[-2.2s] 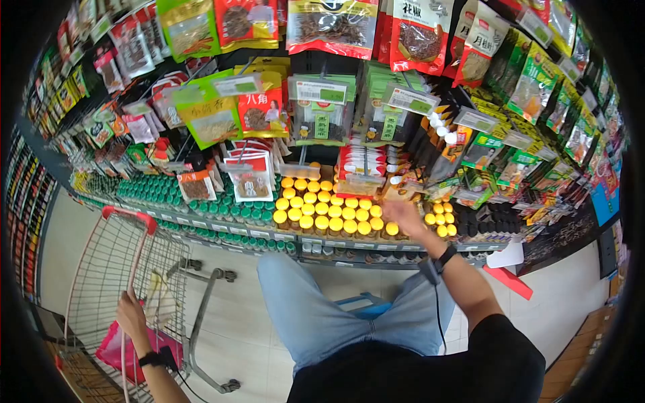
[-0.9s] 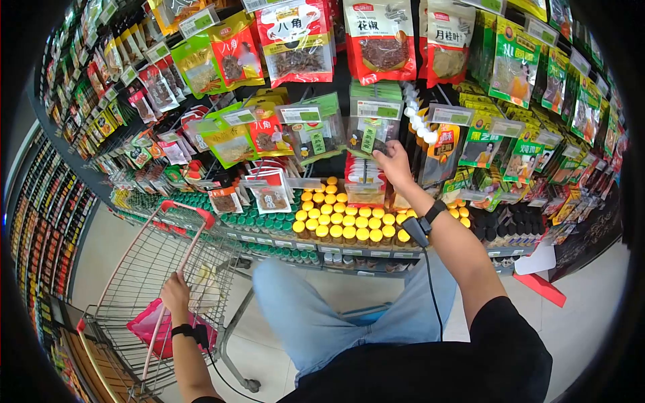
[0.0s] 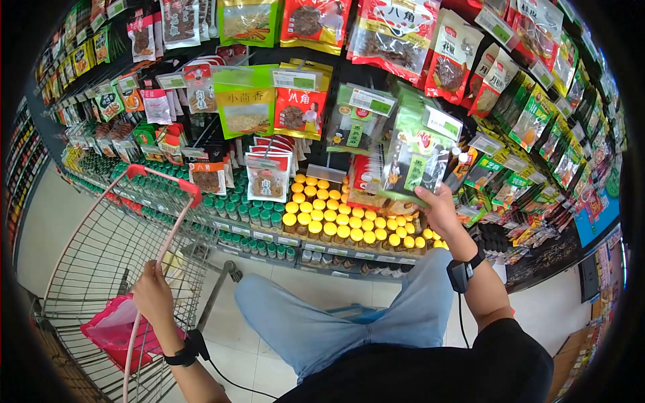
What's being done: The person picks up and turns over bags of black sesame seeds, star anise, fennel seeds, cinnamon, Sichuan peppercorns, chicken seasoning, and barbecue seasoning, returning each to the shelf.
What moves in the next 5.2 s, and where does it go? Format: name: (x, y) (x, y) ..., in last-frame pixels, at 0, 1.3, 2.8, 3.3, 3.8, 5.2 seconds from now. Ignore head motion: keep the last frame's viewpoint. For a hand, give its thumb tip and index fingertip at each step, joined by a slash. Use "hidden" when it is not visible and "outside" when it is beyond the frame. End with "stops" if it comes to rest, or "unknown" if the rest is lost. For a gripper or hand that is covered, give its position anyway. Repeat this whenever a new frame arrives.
green black sesame seed bag: (418, 153) (420, 209) (437, 227) (430, 195) (434, 200) (406, 204)
wire shopping cart with red trim: (126, 282) (195, 312) stops
left hand: (156, 266)/(153, 268) (254, 282)/(250, 264) (436, 240)/(431, 232) (431, 242)/(422, 231) (438, 245)/(432, 234) (411, 240)/(404, 220)
right hand: (418, 188)/(417, 180) (439, 251)/(432, 237) (465, 228)/(458, 213) (443, 242)/(437, 231) (453, 242)/(445, 235) (437, 244)/(441, 220)

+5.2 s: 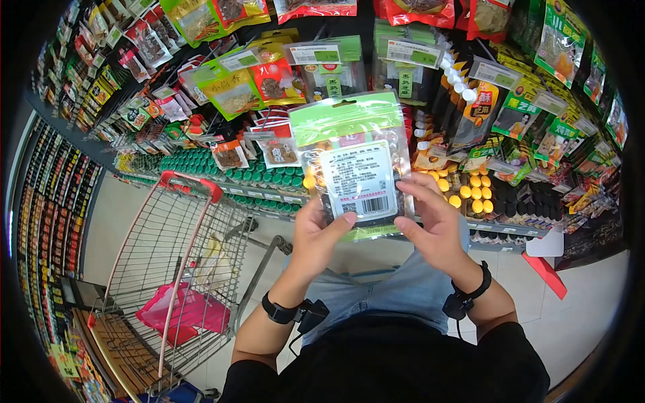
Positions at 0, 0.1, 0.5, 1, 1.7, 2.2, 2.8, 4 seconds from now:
green black sesame seed bag: (355, 167) (362, 171) (371, 166) (371, 167) (375, 163) (450, 195) (405, 85) (408, 75)
left hand: (353, 214)/(349, 188) (357, 220)/(355, 194) (357, 221)/(324, 169) (361, 236)/(358, 198) (364, 237)/(361, 205) (403, 238)/(416, 190) (397, 68)/(395, 68) (404, 54)/(402, 53)
right hand: (398, 220)/(397, 188) (394, 228)/(393, 184) (400, 218)/(400, 173) (396, 232)/(402, 168) (405, 227)/(423, 162) (451, 138)/(444, 135) (421, 74)/(421, 69) (416, 60)/(420, 56)

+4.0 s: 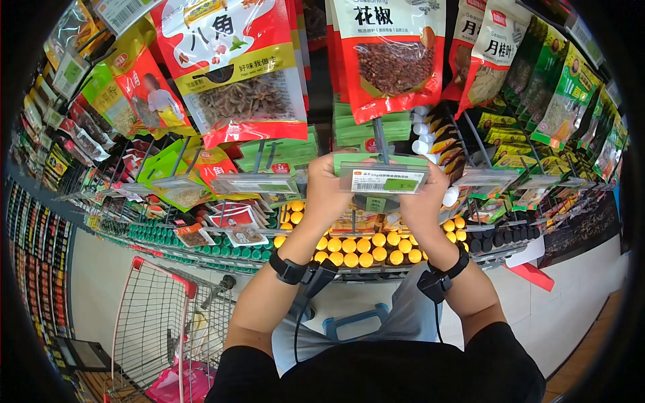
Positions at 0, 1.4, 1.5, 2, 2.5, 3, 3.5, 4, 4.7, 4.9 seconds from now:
green black sesame seed bag: (276, 189) (272, 198) (276, 203) (289, 283) (330, 285) (312, 283) (325, 299) (337, 290) (333, 283) (333, 284)
left hand: (373, 165)/(371, 162) (258, 255)/(260, 247) (260, 266)/(260, 258) (300, 311)/(297, 294) (341, 332)/(331, 303) (344, 344)/(322, 298) (329, 334)/(321, 301) (323, 332)/(285, 285) (325, 327)/(311, 298) (325, 330)/(314, 302)
right hand: (388, 173)/(393, 166) (293, 202)/(295, 192) (294, 207)/(294, 202) (327, 312)/(319, 295) (361, 326)/(357, 308) (351, 341)/(348, 304) (365, 336)/(360, 298) (376, 326)/(374, 276) stops

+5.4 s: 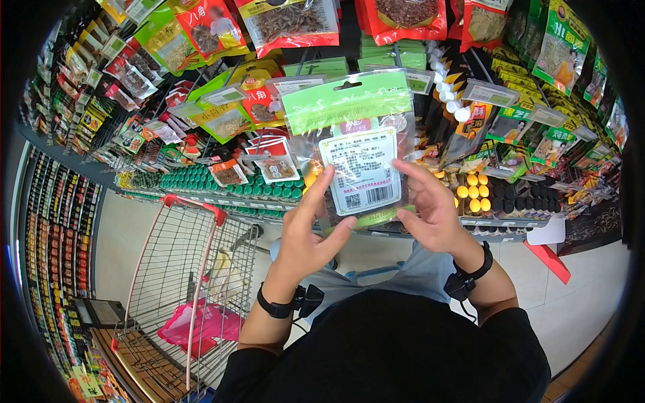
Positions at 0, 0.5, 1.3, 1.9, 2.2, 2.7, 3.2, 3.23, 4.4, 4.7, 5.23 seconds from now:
green black sesame seed bag: (355, 152) (359, 153) (356, 154) (352, 155) (352, 155) (295, 199) (335, 143) (333, 139) (321, 110) stops

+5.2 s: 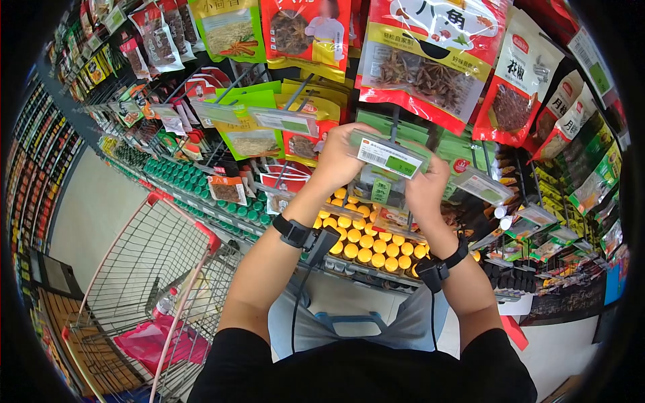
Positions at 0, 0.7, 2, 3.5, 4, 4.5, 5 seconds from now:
green black sesame seed bag: (383, 175) (381, 173) (398, 172) stops
red and yellow star anise bag: (307, 137) (307, 137) (322, 219) (412, 274) (430, 287) (438, 289) (454, 283)
left hand: (380, 145)/(381, 140) (377, 145)/(380, 133) (294, 218)/(295, 221) (427, 325)/(421, 283) (425, 307)/(423, 275) (430, 320)/(420, 276) (429, 332)/(438, 288)
right hand: (402, 152)/(401, 144) (401, 144)/(403, 141) (370, 244)/(366, 230) (434, 339)/(453, 302) (439, 342)/(460, 286) (443, 338)/(461, 308) (445, 334)/(470, 297)

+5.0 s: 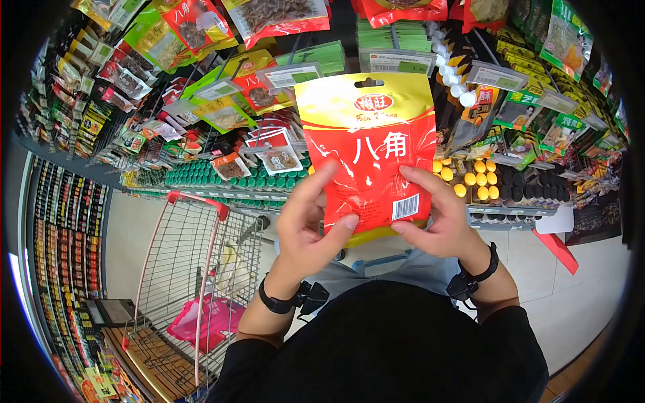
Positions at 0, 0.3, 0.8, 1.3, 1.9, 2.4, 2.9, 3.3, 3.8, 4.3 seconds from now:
red and yellow star anise bag: (370, 158) (369, 158) (370, 159) (370, 161) (365, 165) (363, 168) (362, 170) (361, 171) stops
left hand: (354, 218)/(328, 160) (356, 219)/(337, 165) (357, 226)/(330, 157) (353, 231)/(326, 158) (357, 240)/(339, 182) stops
right hand: (397, 228)/(400, 172) (397, 227)/(406, 159) (398, 225)/(411, 147) (400, 224)/(415, 143) (397, 226)/(410, 146) (396, 228)/(408, 149) (396, 229)/(406, 151) stops

